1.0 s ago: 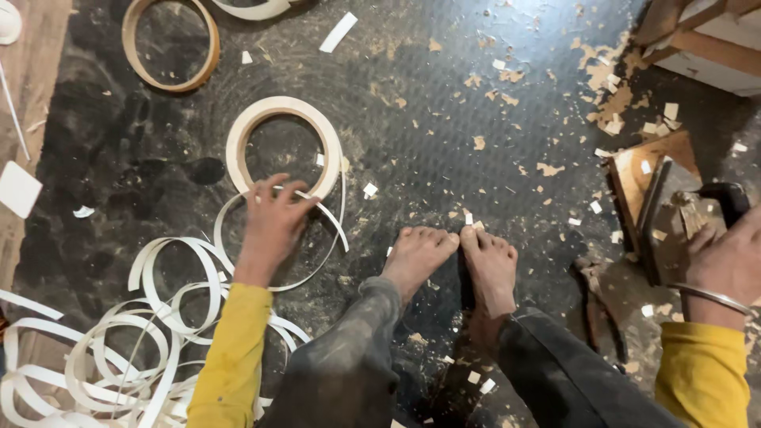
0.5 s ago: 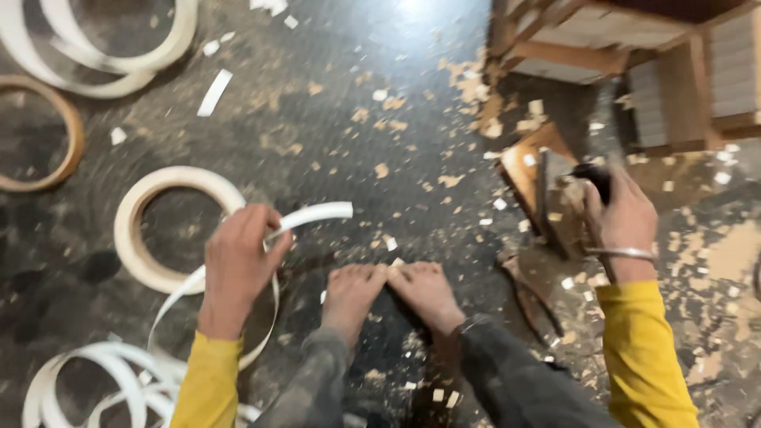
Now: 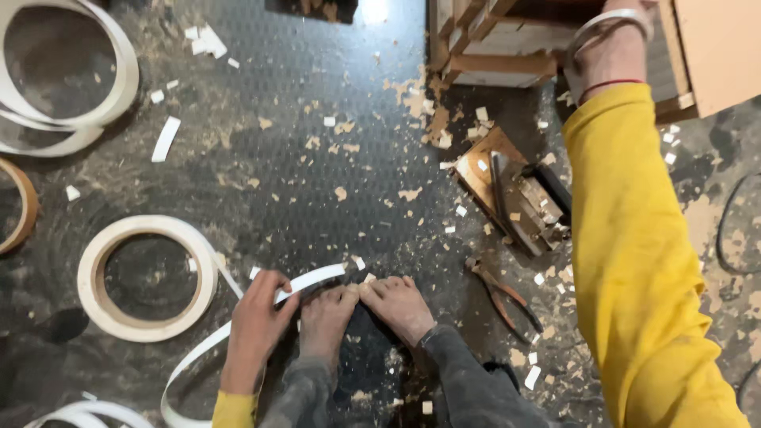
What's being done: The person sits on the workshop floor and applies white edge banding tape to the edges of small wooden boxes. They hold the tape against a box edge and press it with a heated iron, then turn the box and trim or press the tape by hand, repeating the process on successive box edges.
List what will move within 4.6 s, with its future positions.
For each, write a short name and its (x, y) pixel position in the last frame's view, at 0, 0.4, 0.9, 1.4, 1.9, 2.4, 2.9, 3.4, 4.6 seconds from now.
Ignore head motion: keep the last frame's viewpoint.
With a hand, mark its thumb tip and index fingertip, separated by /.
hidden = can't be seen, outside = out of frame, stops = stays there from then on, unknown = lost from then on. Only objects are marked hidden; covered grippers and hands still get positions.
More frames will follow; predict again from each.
white edge banding tape strip: (262, 303) (248, 312) (244, 283) (252, 242) (266, 247) (269, 250) (273, 253) (273, 256) (274, 265)
small open wooden box: (719, 53) (590, 45) (366, 165) (356, 173) (326, 192) (323, 189) (323, 190) (321, 191) (319, 197)
left hand: (294, 294)/(282, 287) (289, 291)/(275, 285) (262, 271)/(248, 265) (339, 223)/(333, 200) (347, 236)/(349, 218) (345, 239)/(344, 219) (352, 238)/(348, 227) (357, 236)/(349, 227) (357, 243)/(349, 234)
right hand: (378, 305)/(364, 288) (380, 307)/(365, 289) (350, 230)/(323, 215) (406, 209)/(401, 196) (401, 229)/(408, 192) (384, 230)/(378, 212) (385, 226)/(381, 210) (387, 224)/(381, 210) (381, 232)/(376, 214)

